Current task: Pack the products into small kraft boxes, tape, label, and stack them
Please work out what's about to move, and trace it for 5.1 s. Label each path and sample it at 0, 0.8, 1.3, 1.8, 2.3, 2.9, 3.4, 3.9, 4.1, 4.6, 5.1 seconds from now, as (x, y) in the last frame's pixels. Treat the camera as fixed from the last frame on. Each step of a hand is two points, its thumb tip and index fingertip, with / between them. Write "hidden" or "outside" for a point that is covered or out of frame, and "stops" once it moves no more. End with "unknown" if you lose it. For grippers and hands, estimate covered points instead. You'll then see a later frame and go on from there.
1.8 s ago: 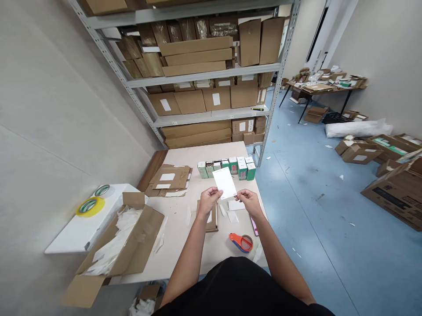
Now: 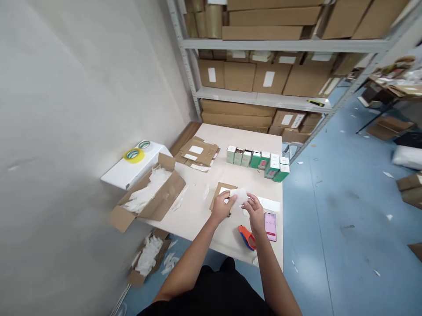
white shipping label: (238, 197) (40, 293) outside outside (76, 261) (198, 196) (213, 192) (220, 194) (221, 194) (223, 196) (223, 196)
label backing paper: hidden (121, 264) (84, 293) hidden hidden hidden hidden hidden hidden hidden hidden
left hand: (237, 195)/(238, 197) (27, 309)/(44, 295) outside outside (91, 272)/(86, 266) (195, 212)/(190, 210) (208, 202)/(205, 200) (211, 200)/(210, 200) (213, 201)/(212, 200) (215, 203)/(216, 202) (215, 203)/(216, 203)
right hand: (244, 200)/(245, 197) (120, 257)/(130, 255) (79, 295)/(86, 291) (57, 307)/(70, 301) (82, 268)/(90, 268) (200, 205)/(202, 205) (216, 198)/(218, 200) (221, 201)/(227, 198) (222, 202)/(227, 200) (225, 204)/(229, 203) (225, 204)/(229, 203)

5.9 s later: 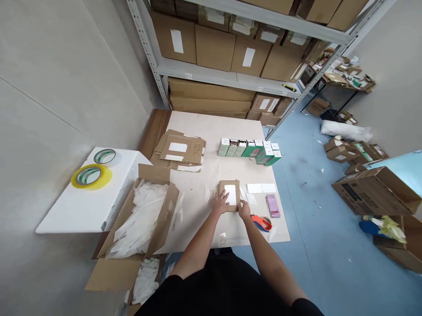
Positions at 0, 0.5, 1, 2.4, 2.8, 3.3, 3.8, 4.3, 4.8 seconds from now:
white shipping label: (230, 195) (214, 195) (218, 194) outside outside hidden hidden hidden hidden
small taped kraft box: (229, 195) (215, 195) (218, 192) outside outside outside outside outside hidden
left hand: (230, 204)/(229, 193) (211, 204)/(207, 194) (220, 212)/(209, 194) outside outside outside outside outside unknown
right hand: (238, 203)/(239, 200) (221, 206)/(224, 197) (227, 206)/(228, 193) outside outside outside outside outside/(176, 303) (232, 213)/(227, 198)

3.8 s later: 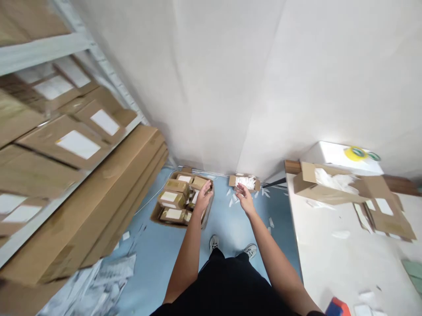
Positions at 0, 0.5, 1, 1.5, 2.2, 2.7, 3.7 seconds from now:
orange and blue tape dispenser: (338, 308) (338, 308) (338, 308) (338, 308) (343, 308) (346, 308) outside
left hand: (213, 191)/(210, 181) (294, 189)/(292, 178) unknown
right hand: (236, 193)/(238, 184) (319, 202)/(321, 194) outside outside unknown

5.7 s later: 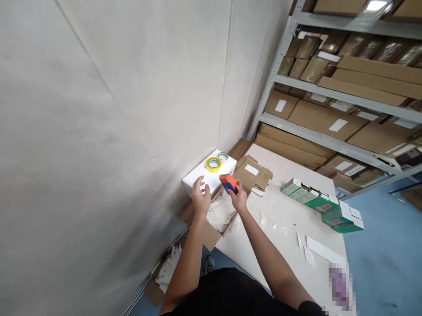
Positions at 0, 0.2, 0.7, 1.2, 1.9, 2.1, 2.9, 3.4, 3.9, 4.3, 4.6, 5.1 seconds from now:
orange and blue tape dispenser: (229, 183) (214, 180) (203, 180) (205, 176) stops
green and white product box: (337, 216) (337, 216) (337, 216) (337, 216) (337, 216) (337, 216) (337, 216) (332, 209) (329, 212) (307, 218) (294, 222) (284, 231)
left hand: (206, 185)/(204, 176) (192, 189)/(190, 180) (185, 191)/(182, 181) (220, 186)/(219, 177) (279, 208)/(280, 198) (286, 209)/(286, 200) (346, 221)/(346, 210) (332, 214)/(335, 207) (330, 215)/(333, 210) (309, 217)/(312, 213) (294, 223)/(297, 219) (282, 226)/(286, 222)
right hand: (229, 189)/(231, 189) (214, 185)/(216, 185) (205, 185)/(206, 178) (228, 190)/(229, 181) (292, 219)/(293, 213) (303, 219)/(303, 213) (352, 229)/(357, 223) (339, 218)/(340, 212) (335, 219)/(334, 212) (319, 223)/(315, 217) (304, 228)/(300, 221) (293, 240)/(289, 233)

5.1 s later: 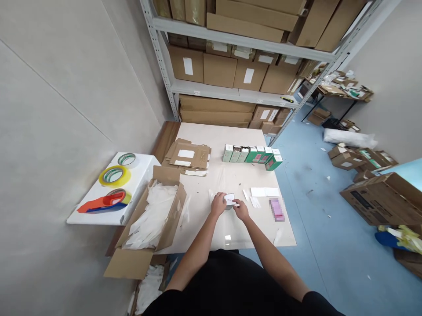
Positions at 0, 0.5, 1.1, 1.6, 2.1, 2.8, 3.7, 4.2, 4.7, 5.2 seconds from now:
pink tumbler: hidden hidden hidden hidden hidden hidden (232, 204) (231, 205) (231, 203) (244, 193)
left hand: (224, 200)/(227, 194) (224, 200)/(226, 196) (223, 203)/(225, 196) (229, 211)/(227, 199) (232, 210)/(234, 199) (230, 199)/(230, 197) (230, 214)/(231, 197) (231, 214)/(230, 199) unknown
right hand: (235, 207)/(232, 201) (233, 209)/(232, 200) (232, 205)/(236, 200) (238, 204)/(234, 199) (239, 210)/(236, 200) (234, 211)/(236, 197) (236, 199)/(235, 200) (235, 203)/(234, 201) (230, 206)/(233, 199) (244, 182)/(244, 173)

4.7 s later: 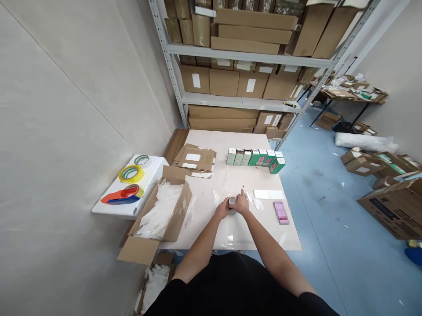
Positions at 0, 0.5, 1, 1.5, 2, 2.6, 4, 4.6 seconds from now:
pink tumbler: (232, 201) (240, 186) (235, 190) (247, 189) (256, 184) (263, 188) (248, 189) (236, 197)
right hand: (231, 205)/(234, 198) (240, 177)/(241, 170) (234, 178)/(235, 169) (242, 199)/(249, 177) (251, 199)/(261, 176) (258, 202)/(266, 178) (246, 198)/(254, 174) (239, 201)/(239, 200)

